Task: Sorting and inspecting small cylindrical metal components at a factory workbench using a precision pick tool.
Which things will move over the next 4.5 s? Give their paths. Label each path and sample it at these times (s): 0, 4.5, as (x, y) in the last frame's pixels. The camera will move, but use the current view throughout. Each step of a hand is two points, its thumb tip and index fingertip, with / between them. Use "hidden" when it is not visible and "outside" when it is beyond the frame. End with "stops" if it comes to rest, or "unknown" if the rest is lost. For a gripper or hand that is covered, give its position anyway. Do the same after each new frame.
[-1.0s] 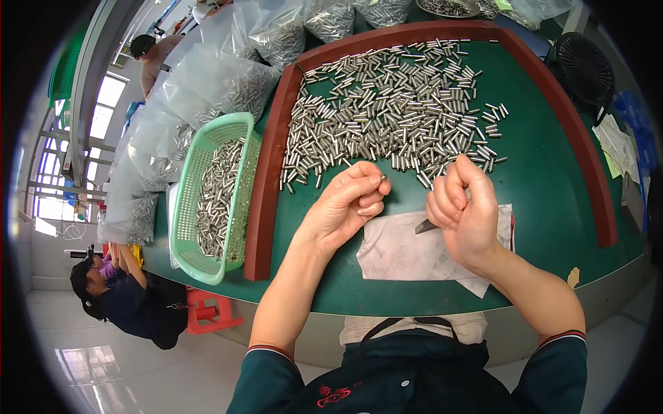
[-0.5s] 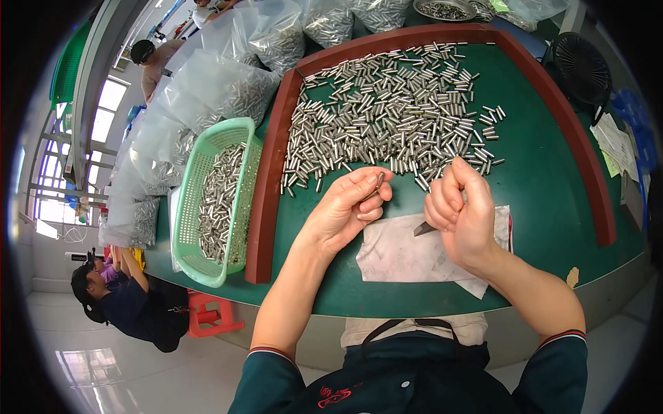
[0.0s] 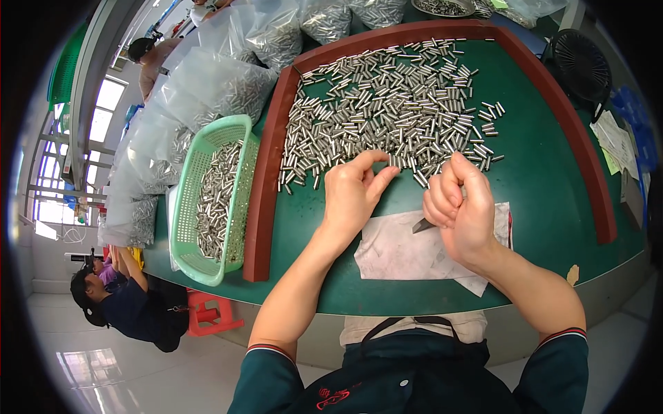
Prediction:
left hand: (388, 171)/(380, 164) (372, 177)/(372, 170)

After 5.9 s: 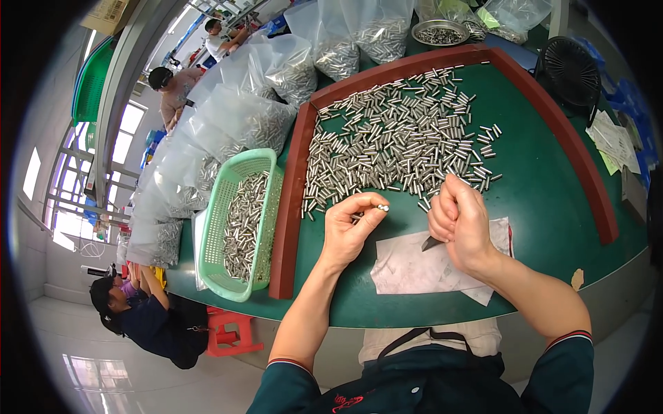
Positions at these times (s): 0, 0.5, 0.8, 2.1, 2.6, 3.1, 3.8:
dark metal pick tool: hidden hidden (429, 242) hidden (428, 242) (430, 242) (469, 189)
small steel pin: (382, 207) (370, 199) (378, 200) hidden hidden hidden hidden
left hand: (380, 212)/(381, 206) (361, 197)/(370, 206) (370, 197)/(377, 204) (366, 196)/(387, 190) (312, 184)/(326, 178) (234, 216)/(217, 210) (214, 360)/(201, 352)

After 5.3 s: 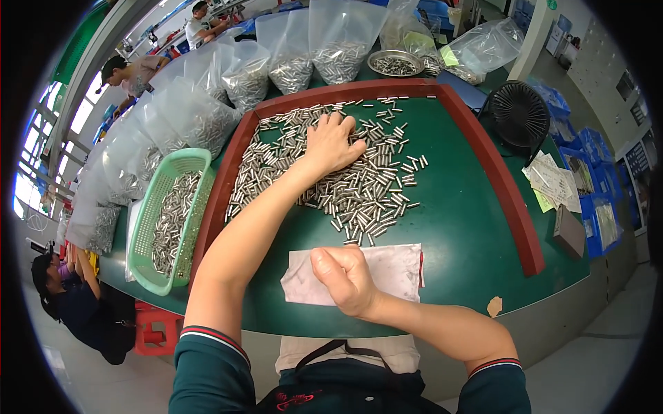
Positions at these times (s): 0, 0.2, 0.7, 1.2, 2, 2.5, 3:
heap of steel pins: (334, 166) (330, 170) (319, 177) (304, 178) stops
small steel pin: hidden hidden (260, 249) (254, 251) (275, 253) (271, 251) (258, 247)
left hand: (358, 146)/(348, 131) (342, 170)/(335, 154) (335, 226)/(335, 197) (254, 247)/(251, 237) (282, 250)/(293, 247) (277, 248)/(289, 246) (267, 242)/(282, 239)
right hand: (311, 254)/(325, 277) (314, 250)/(326, 273) (323, 248)/(334, 280) (348, 214)/(357, 255) (352, 209)/(357, 250) stops

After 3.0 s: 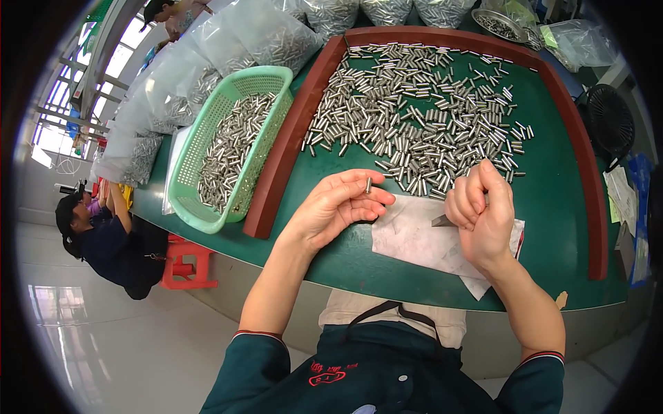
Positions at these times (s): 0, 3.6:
left hand: (361, 181)/(378, 181) (342, 206)/(323, 194)

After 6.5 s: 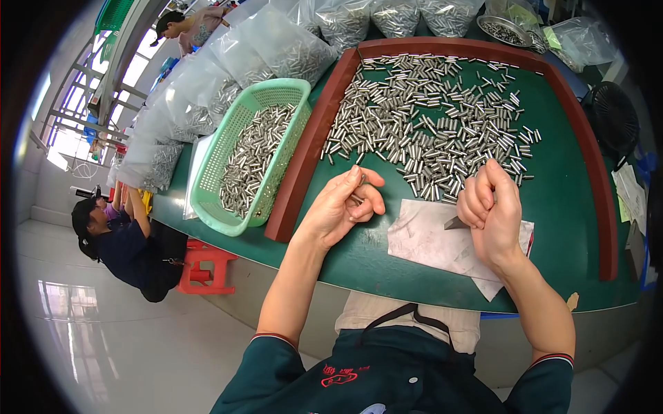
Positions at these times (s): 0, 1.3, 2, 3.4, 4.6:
dark metal pick tool: (455, 224) (440, 217) (434, 217) hidden hidden
small steel pin: (362, 181) (423, 220) (424, 218) hidden hidden
left hand: (356, 168)/(373, 184) (413, 224)/(416, 217) (414, 224)/(414, 221) (402, 179)/(394, 171) (392, 159)/(401, 157)
right hand: (490, 159)/(490, 205) (483, 170)/(475, 213) (460, 174)/(460, 218) unknown

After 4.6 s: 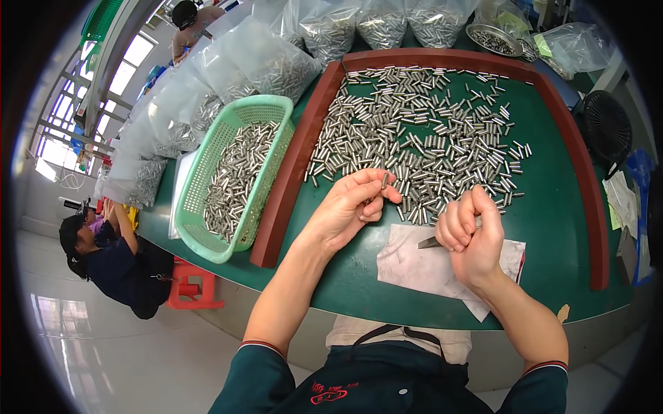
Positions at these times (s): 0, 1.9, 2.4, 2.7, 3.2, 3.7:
small steel pin: (385, 180) (416, 240) (416, 241) (416, 241) (416, 241) (393, 200)
left hand: (379, 182)/(388, 180) (405, 244)/(400, 243) (406, 244)/(400, 244) (407, 244)/(401, 243) (408, 244)/(401, 244) (387, 198)/(390, 201)

